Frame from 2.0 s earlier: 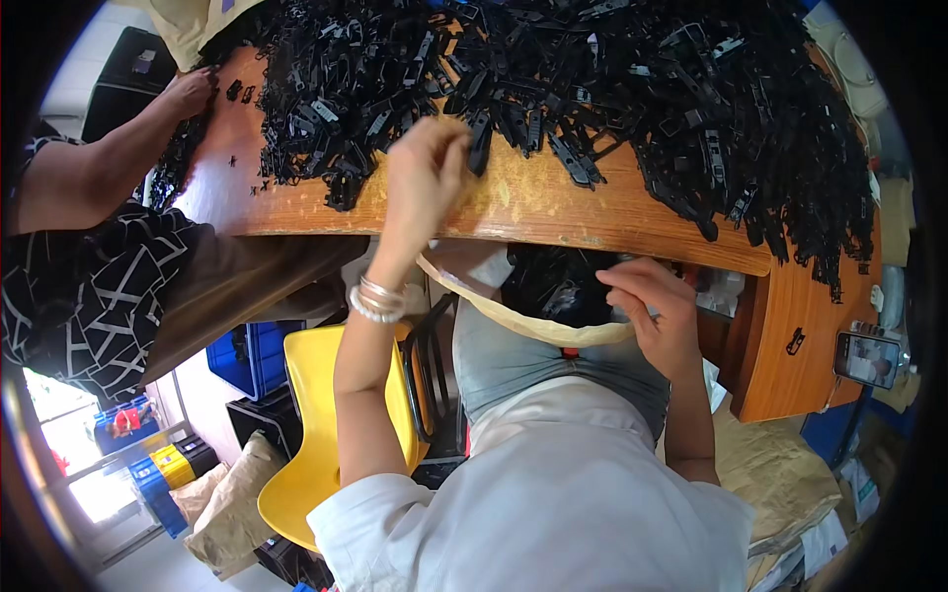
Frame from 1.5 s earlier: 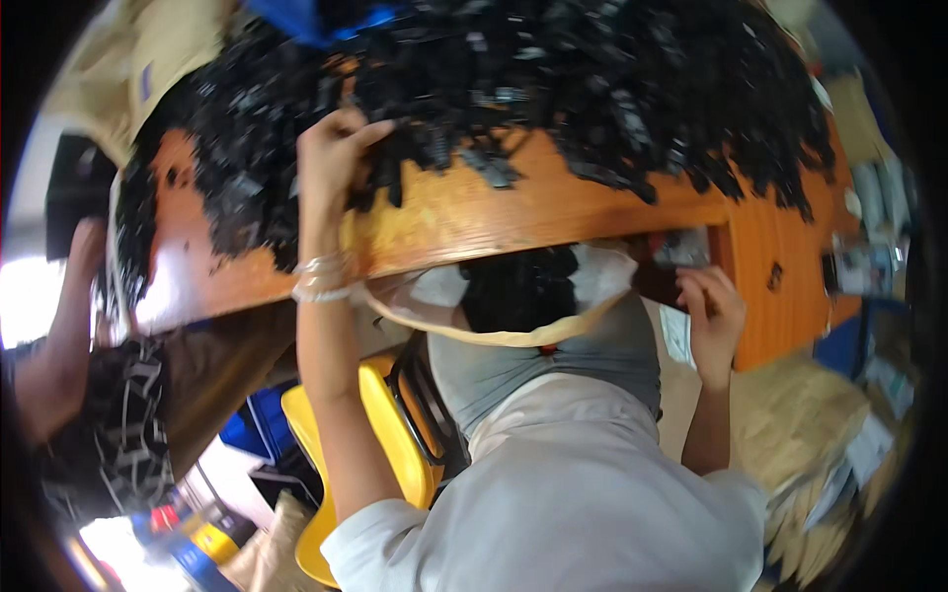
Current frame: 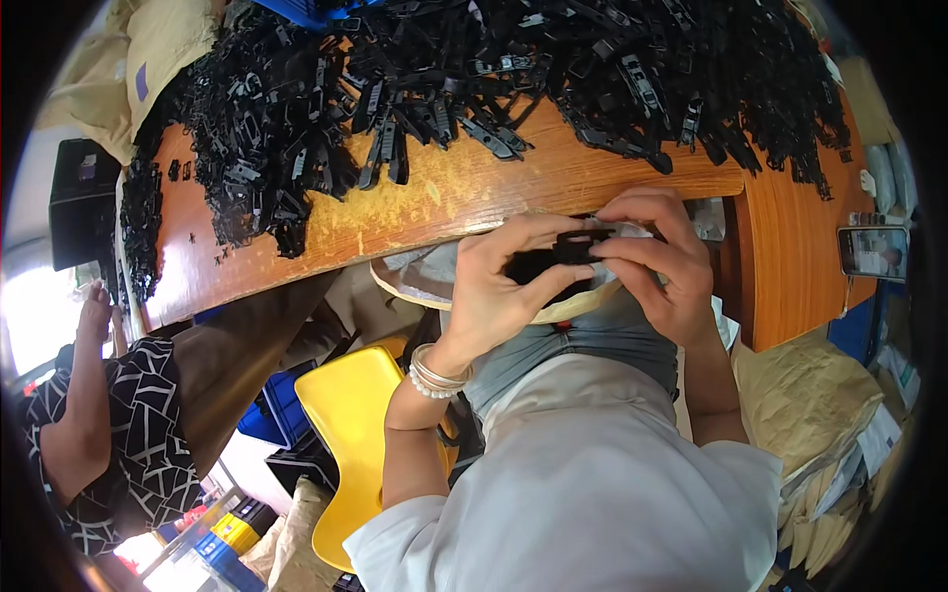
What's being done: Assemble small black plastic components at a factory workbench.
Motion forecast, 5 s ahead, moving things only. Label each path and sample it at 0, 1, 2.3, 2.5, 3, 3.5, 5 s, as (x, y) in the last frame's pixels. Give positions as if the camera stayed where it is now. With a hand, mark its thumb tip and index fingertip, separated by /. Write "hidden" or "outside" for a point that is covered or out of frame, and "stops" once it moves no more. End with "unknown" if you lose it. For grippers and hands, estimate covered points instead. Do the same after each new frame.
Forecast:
black plastic latch housing: (579, 244) (555, 215) (603, 177) (601, 214) (581, 225) (581, 229) (545, 261)
black plastic latch lever: (398, 157) (400, 186) hidden hidden hidden hidden hidden
left hand: (578, 272)/(575, 230) (414, 205)/(403, 215) (348, 9)/(357, 8) outside (375, 38)/(370, 26) (354, 28)/(354, 8) (563, 290)/(554, 233)
right hand: (612, 261)/(606, 246) (579, 235)/(574, 218) (634, 189)/(624, 163) (627, 219)/(616, 200) (610, 230)/(600, 209) (608, 238)/(599, 212) (582, 256)/(571, 218)

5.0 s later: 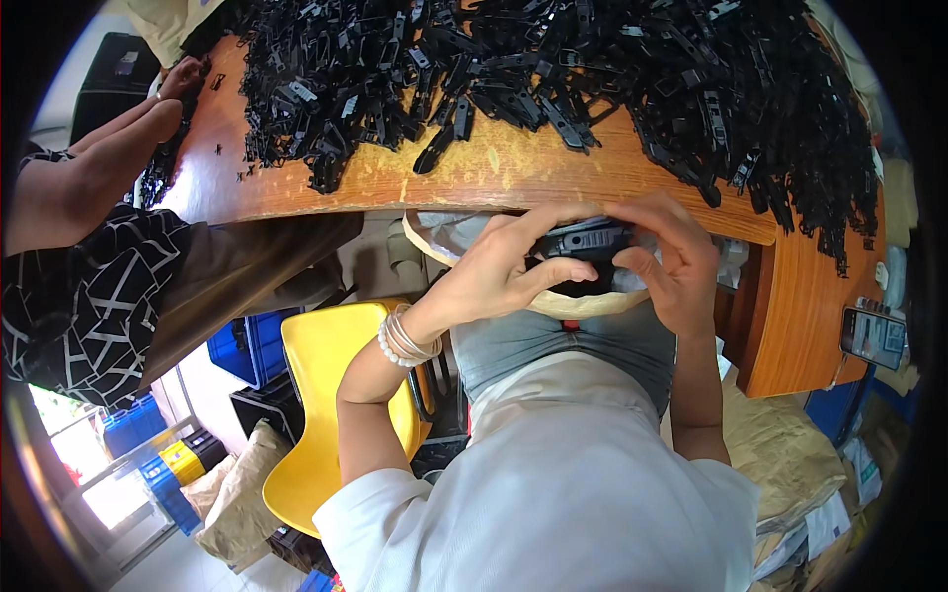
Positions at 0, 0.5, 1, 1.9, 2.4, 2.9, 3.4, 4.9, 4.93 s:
black plastic latch housing: (434, 151) (450, 148) (463, 146) (649, 259) (635, 244) (615, 212) (565, 213) (632, 240) (630, 239)
black plastic latch lever: (462, 118) (462, 118) (462, 118) (462, 118) (462, 118) (436, 143) (561, 196) hidden hidden
left hand: (592, 275)/(595, 219) (473, 122)/(454, 125) (457, 108)/(445, 110) (607, 224)/(646, 233) (601, 230)/(614, 214) (436, 166)/(430, 170) (514, 183)/(542, 224) outside outside
right hand: (616, 248)/(615, 208) (651, 276)/(646, 259) (822, 233)/(819, 237) (668, 253)/(664, 236) (632, 274)/(644, 251) (636, 231)/(629, 215) (593, 218)/(595, 216) (656, 253)/(645, 240) (654, 252)/(643, 239)

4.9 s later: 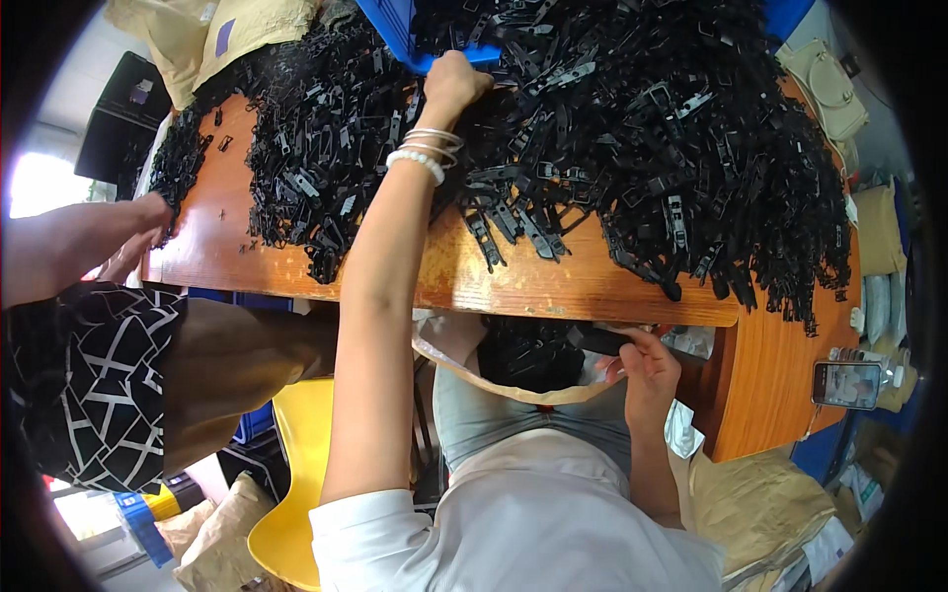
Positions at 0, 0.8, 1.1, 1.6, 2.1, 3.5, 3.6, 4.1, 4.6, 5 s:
black plastic latch housing: (600, 340) (565, 314) (562, 325) (559, 342) (555, 340) hidden hidden hidden hidden hidden
black plastic latch cover: hidden (565, 278) (570, 295) (558, 315) (556, 325) hidden hidden hidden hidden hidden
black plastic latch housing: hidden hidden hidden hidden hidden (461, 236) (467, 249) (573, 334) (573, 339) (564, 330)
left hand: (485, 80)/(466, 71) (560, 285)/(561, 274) (561, 347)/(570, 276) (551, 353)/(558, 302) (556, 364)/(562, 318) (476, 248)/(469, 213) (482, 264)/(473, 228) (583, 354)/(588, 313) (579, 360)/(581, 320) (567, 347)/(573, 324)
right hand: (625, 344)/(616, 331) (590, 323)/(594, 293) (585, 332)/(591, 301) (584, 338)/(592, 302) (579, 349)/(580, 317) (767, 313)/(772, 314) (769, 330)/(773, 328) (691, 366)/(696, 359) (608, 358)/(612, 353) (590, 364)/(590, 343)

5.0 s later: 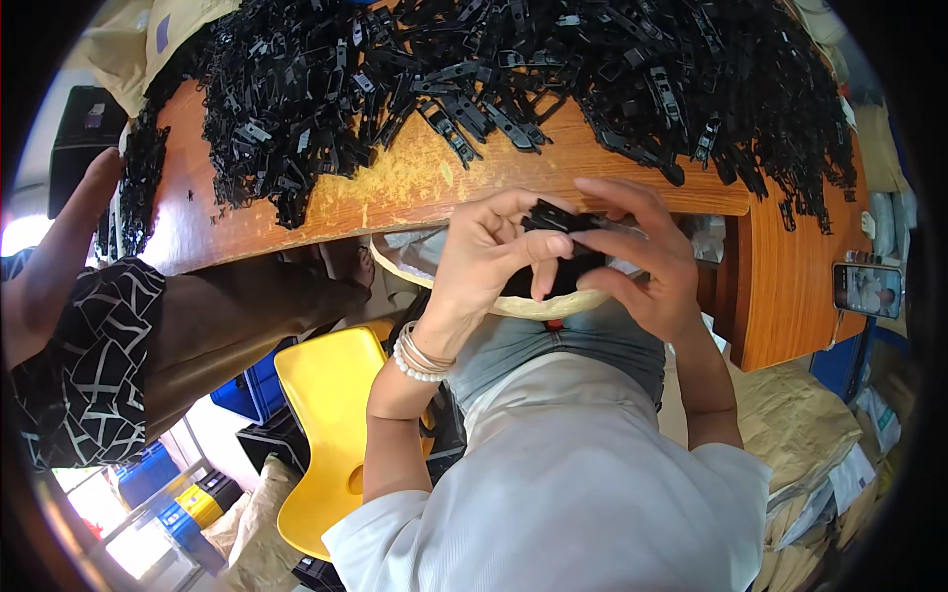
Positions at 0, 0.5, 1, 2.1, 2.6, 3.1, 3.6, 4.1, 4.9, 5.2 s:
black plastic latch housing: (561, 221) (591, 200) (575, 205) (515, 179) (513, 169) (585, 214) (566, 215) (548, 229) (562, 195) (553, 218)
black plastic latch lever: (449, 133) (456, 127) (468, 127) (509, 165) hidden hidden hidden hidden hidden hidden
black plastic latch cover: hidden hidden hidden hidden hidden hidden hidden hidden (542, 161) (539, 191)
left hand: (567, 240)/(571, 215) (436, 141)/(433, 129) (445, 130)/(444, 117) (525, 172)/(526, 190) (539, 169)/(527, 191) outside outside outside/(455, 4) (536, 190)/(542, 161) (545, 240)/(537, 187)
right hand: (598, 258)/(593, 232) (615, 216)/(605, 205) (597, 219)/(588, 208) (551, 184)/(548, 184) (552, 175)/(544, 142) (617, 214)/(605, 197) (594, 218)/(586, 202) (578, 229)/(569, 210) (585, 201)/(585, 176) (578, 205)/(583, 162)

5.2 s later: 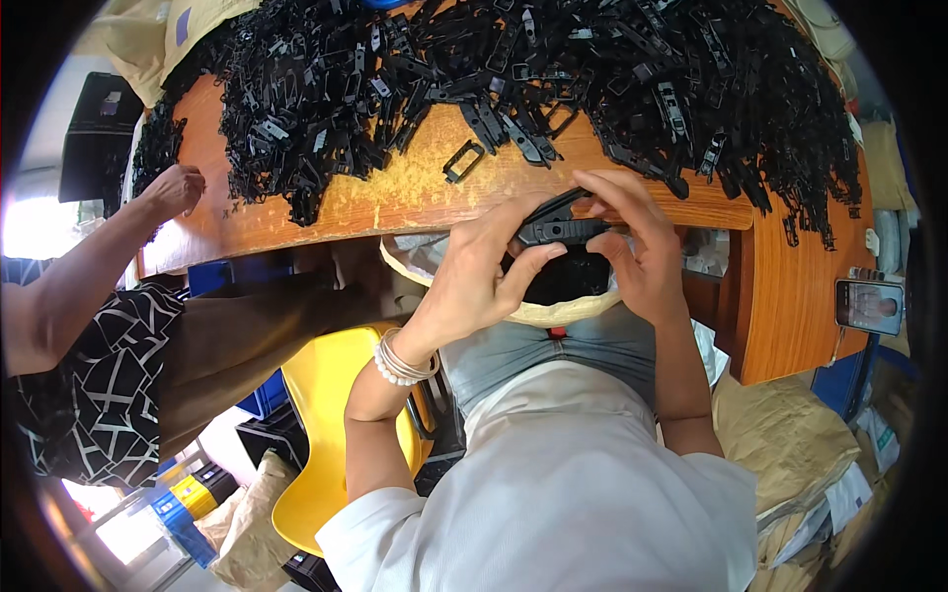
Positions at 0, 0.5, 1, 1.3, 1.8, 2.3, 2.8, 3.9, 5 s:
black plastic latch cover: (551, 206) (542, 231) hidden hidden hidden hidden hidden hidden hidden
black plastic latch housing: (464, 161) (464, 161) (439, 165) (474, 154) (542, 212) (558, 246) (620, 215) (541, 212) (622, 234)
small black plastic clip: hidden hidden hidden (793, 236) (764, 229) hidden hidden hidden hidden
left hand: (554, 252)/(548, 201) (549, 254)/(542, 215) (454, 167)/(441, 169) (459, 164)/(464, 167) (544, 235)/(536, 195) (560, 265)/(559, 224) (489, 118)/(476, 132) (548, 221)/(551, 213) (491, 3)/outside
right hand: (587, 222)/(593, 180) (586, 245)/(582, 212) (762, 225)/(763, 220) (794, 240)/(803, 231) (762, 241)/(773, 223) (589, 273)/(579, 253) (634, 237)/(632, 219) (580, 214)/(581, 214) (651, 239)/(644, 220)

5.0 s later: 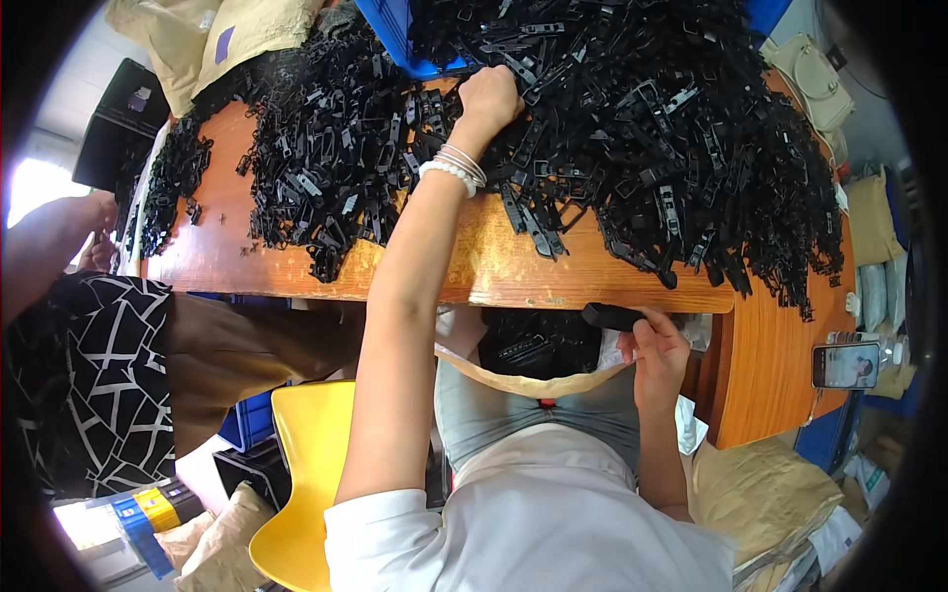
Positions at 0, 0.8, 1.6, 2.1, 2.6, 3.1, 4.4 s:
black plastic latch housing: (613, 317) (579, 290) (551, 305) hidden hidden hidden hidden
black plastic latch cover: hidden (501, 174) (550, 291) hidden hidden hidden hidden
black plastic latch housing: hidden hidden hidden hidden (550, 216) (577, 276) (641, 301)
left hand: (515, 99)/(502, 87) (493, 183)/(483, 180) (545, 323)/(544, 281) (560, 255)/(557, 245) (551, 223)/(542, 219) (571, 278)/(574, 240) (521, 259)/(529, 240)
right hand: (639, 322)/(633, 306) (608, 293)/(598, 274) (574, 302)/(572, 268) (580, 333)/(572, 311) (761, 295)/(764, 291) (732, 325)/(741, 306) (661, 312)/(650, 299)

